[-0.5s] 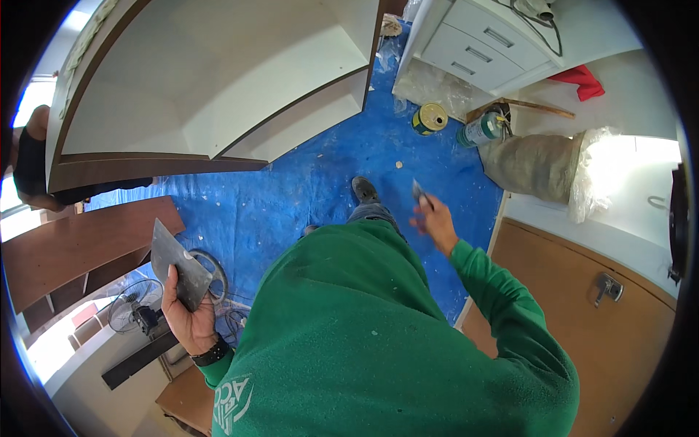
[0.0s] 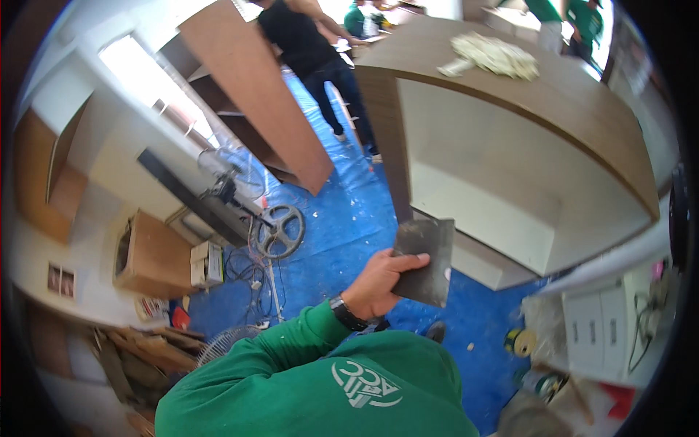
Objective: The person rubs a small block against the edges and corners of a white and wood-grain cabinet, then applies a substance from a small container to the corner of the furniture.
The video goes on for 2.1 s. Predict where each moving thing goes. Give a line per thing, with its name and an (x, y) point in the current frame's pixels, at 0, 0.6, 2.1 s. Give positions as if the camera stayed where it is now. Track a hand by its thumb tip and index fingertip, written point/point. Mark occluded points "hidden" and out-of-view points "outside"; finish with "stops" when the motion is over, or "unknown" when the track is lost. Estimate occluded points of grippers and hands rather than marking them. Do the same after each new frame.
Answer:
wide gray metal scraper blade: (425, 262) (362, 263) (248, 368)
left hand: (427, 257)/(436, 252) (360, 259)/(369, 249) (251, 374)/(247, 362)
right hand: (468, 382)/(462, 381) (492, 325)/(493, 319) (275, 351)/(286, 352)

